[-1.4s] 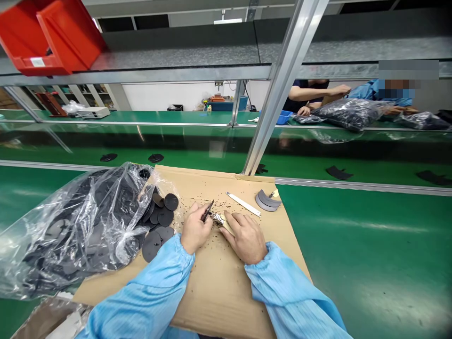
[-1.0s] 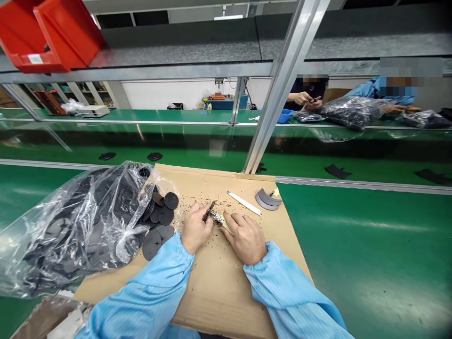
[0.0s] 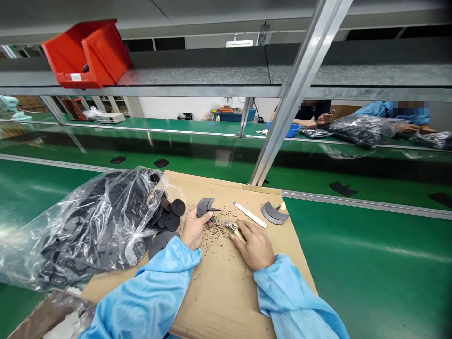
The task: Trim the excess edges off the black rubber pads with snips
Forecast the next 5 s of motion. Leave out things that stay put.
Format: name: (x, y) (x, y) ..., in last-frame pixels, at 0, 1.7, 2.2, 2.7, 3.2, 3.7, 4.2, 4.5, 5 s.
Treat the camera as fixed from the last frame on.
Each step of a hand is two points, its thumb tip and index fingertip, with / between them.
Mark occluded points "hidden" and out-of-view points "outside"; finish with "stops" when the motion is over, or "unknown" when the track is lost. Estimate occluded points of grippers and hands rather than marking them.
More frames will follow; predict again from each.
snips with cream handles: (234, 228) (246, 228) stops
curved black pad with stem: (205, 206) hidden hidden (205, 216) (214, 224) (214, 220) (215, 221) (218, 223) (222, 220)
round black rubber pad: (178, 207) (178, 207) (193, 207) (217, 207) (233, 215) (226, 219) (225, 221) (228, 224) (220, 216)
right hand: (233, 233)/(236, 220) (188, 219)/(181, 210) (175, 203)/(176, 202) (211, 223)/(213, 197) (242, 219)/(236, 225) (229, 222)/(228, 225) (227, 225)/(226, 220) (227, 227)/(225, 226) (223, 231)/(224, 216)

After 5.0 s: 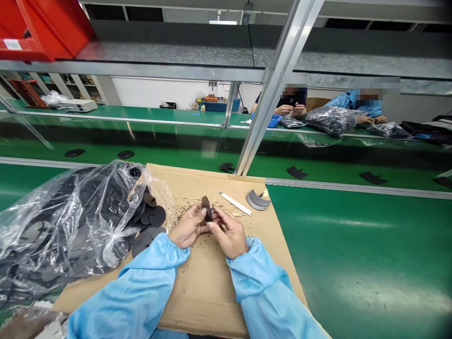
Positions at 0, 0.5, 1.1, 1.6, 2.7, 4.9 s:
curved black pad with stem: (208, 211) (204, 210) (208, 222) (204, 222) (210, 217) (183, 149)
round black rubber pad: (206, 207) (202, 207) (209, 212) (205, 212) (211, 211) (184, 149)
left hand: (208, 209)/(209, 205) (209, 215)/(200, 200) (200, 218)/(205, 222) (201, 219)/(205, 222) unknown
right hand: (209, 222)/(209, 207) (216, 216)/(210, 209) (219, 210)/(214, 211) (220, 210)/(215, 211) (219, 209)/(218, 204) (218, 214)/(210, 210)

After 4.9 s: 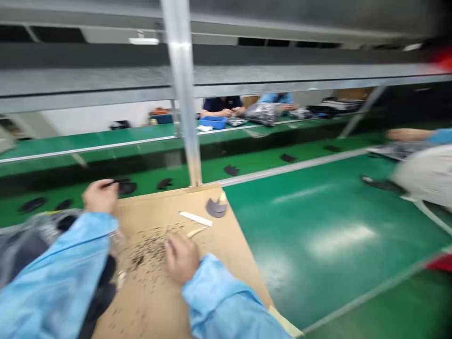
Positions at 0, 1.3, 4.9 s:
curved black pad with stem: (113, 183) (163, 236) outside
round black rubber pad: (115, 181) (156, 228) outside
left hand: (144, 174)/(147, 175) (152, 237)/(149, 237) (192, 271)/(186, 249)
right hand: (167, 244)/(158, 242) (168, 236)/(171, 238) outside

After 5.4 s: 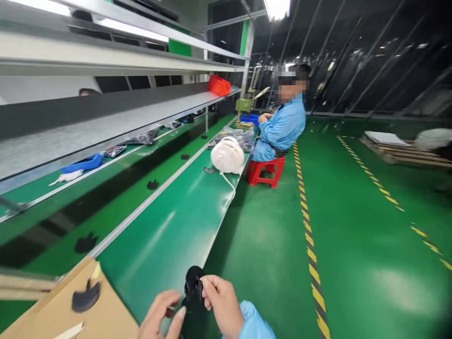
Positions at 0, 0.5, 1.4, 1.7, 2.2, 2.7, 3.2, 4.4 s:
curved black pad with stem: (193, 297) (325, 241) (289, 144) (287, 135) (277, 128) stops
round black rubber pad: (194, 280) (323, 229) (288, 141) (285, 132) (275, 126) stops
right hand: (204, 276)/(198, 287) (331, 228)/(316, 234) (292, 141)/(287, 146) (288, 133)/(286, 137) (278, 126)/(276, 129) stops

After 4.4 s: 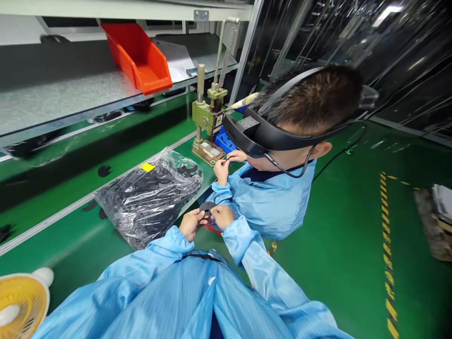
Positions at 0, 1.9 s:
curved black pad with stem: (207, 214) (159, 316)
round black rubber pad: (208, 207) (155, 303)
left hand: (206, 211)/(208, 210) (151, 313)/(152, 302)
right hand: (212, 210)/(210, 217) (186, 224)/(187, 217)

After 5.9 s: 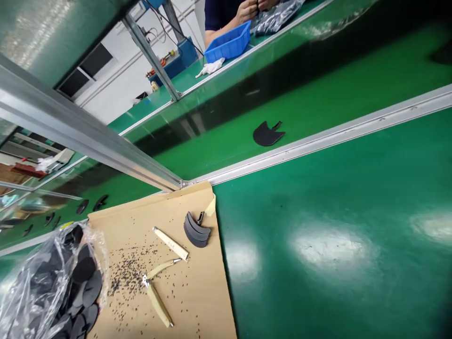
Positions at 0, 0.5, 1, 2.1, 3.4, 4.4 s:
curved black pad with stem: hidden hidden outside (100, 308) (94, 325) (89, 324)
round black rubber pad: hidden hidden outside (98, 301) (96, 313) (93, 327)

